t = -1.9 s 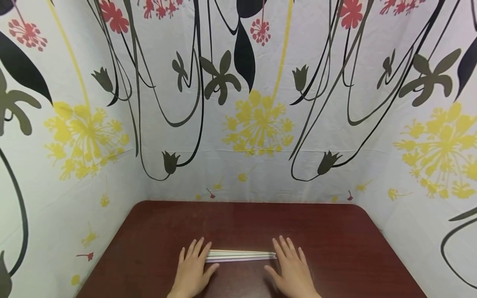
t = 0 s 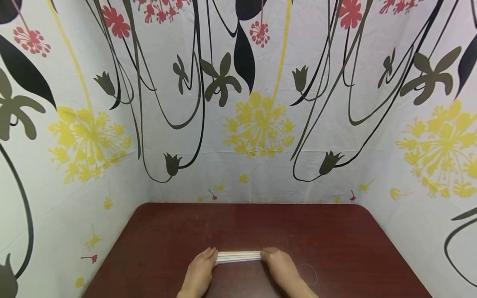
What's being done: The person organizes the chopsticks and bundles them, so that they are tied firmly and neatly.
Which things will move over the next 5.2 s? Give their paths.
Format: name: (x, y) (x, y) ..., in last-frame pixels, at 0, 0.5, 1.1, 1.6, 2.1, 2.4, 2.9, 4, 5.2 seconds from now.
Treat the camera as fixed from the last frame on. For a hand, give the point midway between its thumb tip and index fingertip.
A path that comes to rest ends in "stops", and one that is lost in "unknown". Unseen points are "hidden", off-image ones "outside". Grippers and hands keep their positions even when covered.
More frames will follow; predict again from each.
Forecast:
left hand: (221, 259) (220, 258) (220, 261) (220, 266) (220, 265) (218, 264) (220, 263) (228, 270) (225, 269)
right hand: (269, 258) (269, 255) (268, 257) (266, 258) (268, 258) (267, 256) (262, 257) (265, 249) (272, 238)

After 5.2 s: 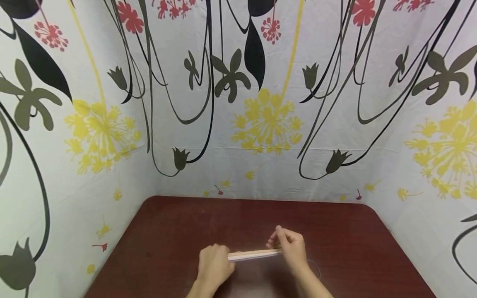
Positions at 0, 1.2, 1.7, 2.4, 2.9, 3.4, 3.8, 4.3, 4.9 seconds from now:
bunch of pastel chopsticks: (244, 256) (244, 256) (241, 257) (244, 260) (236, 251) (235, 248) (236, 247) (239, 248) (235, 235)
blue rubber band: (312, 270) (312, 270) (312, 270) (312, 270) (310, 270) (308, 270) (303, 265) (284, 251) (266, 237)
left hand: (231, 263) (235, 255) (231, 256) (230, 263) (222, 254) (223, 250) (223, 251) (225, 253) (224, 239)
right hand: (278, 234) (301, 218) unknown

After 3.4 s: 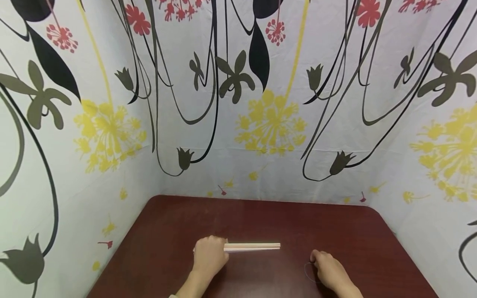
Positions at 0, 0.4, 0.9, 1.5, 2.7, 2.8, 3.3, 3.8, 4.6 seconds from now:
bunch of pastel chopsticks: (238, 248) (239, 247) (242, 248) (238, 235) (240, 227) (240, 229) (245, 235) (238, 229) (237, 223)
blue rubber band: (311, 272) (306, 266) (287, 252) (270, 238) (273, 235) (273, 237) (282, 240) (272, 235) (266, 230)
left hand: (226, 250) (226, 251) (228, 253) (227, 238) (231, 229) (231, 230) (232, 230) (227, 229) (223, 234)
right hand: (318, 263) (308, 257) (291, 240) (278, 249) (281, 237) (281, 237) (283, 236) (283, 238) (263, 249)

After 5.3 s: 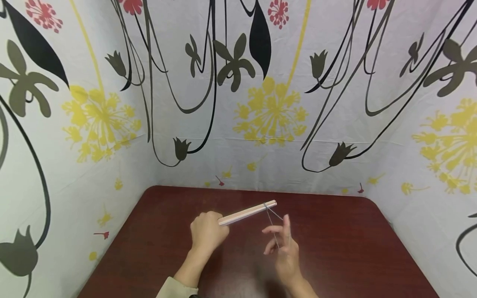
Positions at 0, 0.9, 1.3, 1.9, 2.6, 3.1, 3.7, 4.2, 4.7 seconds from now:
bunch of pastel chopsticks: (236, 217) (243, 229) (243, 229) (238, 223) (246, 234) (244, 230) (246, 231) (261, 242) (254, 237)
blue rubber band: (274, 220) (277, 230) (277, 231) (270, 219) (274, 236) (269, 231) (260, 232) (260, 235) (260, 238)
left hand: (223, 228) (230, 230) (230, 234) (224, 230) (233, 234) (229, 232) (230, 234) (246, 240) (238, 241)
right hand: (291, 229) (276, 229) (282, 232) (292, 226) (272, 237) (280, 233) (277, 235) (260, 246) (270, 243)

